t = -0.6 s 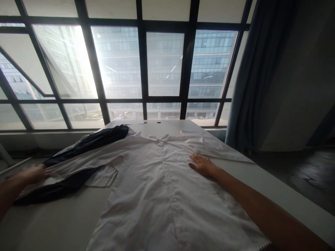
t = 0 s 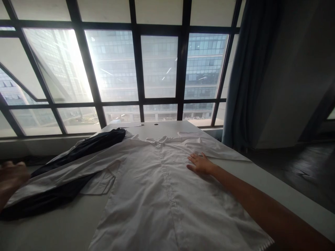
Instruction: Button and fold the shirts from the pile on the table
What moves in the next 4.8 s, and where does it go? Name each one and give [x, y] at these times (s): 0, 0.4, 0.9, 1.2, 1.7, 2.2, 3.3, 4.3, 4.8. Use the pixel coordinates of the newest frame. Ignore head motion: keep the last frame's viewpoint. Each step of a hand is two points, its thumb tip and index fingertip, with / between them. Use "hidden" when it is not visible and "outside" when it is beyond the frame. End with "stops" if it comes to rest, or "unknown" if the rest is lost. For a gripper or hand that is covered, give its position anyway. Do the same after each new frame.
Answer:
right hand: [187, 165]/[187, 158] [157, 155]/[162, 156] [161, 152]/[162, 153] [163, 151]/[163, 154] [162, 150]/[161, 151] stops

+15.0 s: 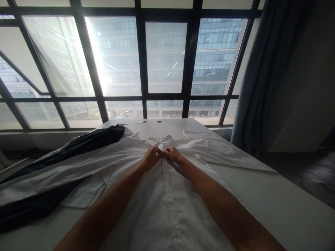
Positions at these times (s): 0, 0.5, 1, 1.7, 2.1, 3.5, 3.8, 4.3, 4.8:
white long-sleeved button-up shirt: [166, 181] [166, 181] [166, 181] [166, 179] [165, 175] [166, 193] [167, 190] stops

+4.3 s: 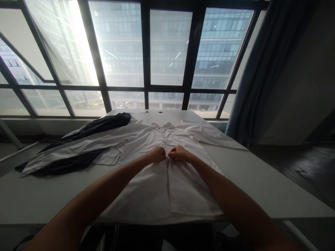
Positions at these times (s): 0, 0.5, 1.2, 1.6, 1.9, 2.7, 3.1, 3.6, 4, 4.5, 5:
left hand: [165, 157]/[165, 158] [165, 154]/[165, 155] [164, 153]/[166, 154] [164, 153]/[165, 153] [164, 153]/[164, 151] [164, 154]/[163, 153] stops
right hand: [169, 155]/[170, 157] [169, 154]/[168, 155] [170, 155]/[166, 154] [168, 155]/[165, 155] [167, 155]/[166, 154] [166, 154]/[164, 152] [168, 155]/[163, 150] [166, 156]/[163, 151] [166, 157]/[167, 157] stops

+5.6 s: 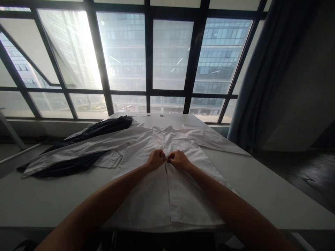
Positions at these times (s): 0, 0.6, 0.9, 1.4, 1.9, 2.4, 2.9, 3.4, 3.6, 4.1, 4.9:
left hand: [164, 159]/[162, 159] [165, 159]/[163, 157] [164, 159]/[165, 157] [163, 159]/[162, 158] [164, 159]/[165, 158] [164, 160]/[165, 156] [164, 158]/[162, 155] [164, 158]/[161, 155] [164, 157]/[161, 155] [165, 157]/[162, 155] [167, 162]/[170, 157]
right hand: [168, 161]/[167, 161] [168, 160]/[167, 160] [168, 160]/[166, 161] [168, 161]/[167, 162] [168, 160]/[166, 161] [167, 160]/[166, 161] [167, 159]/[167, 160] [167, 159]/[167, 161] [167, 159]/[167, 160] [167, 157]/[169, 162] [169, 160]/[168, 153]

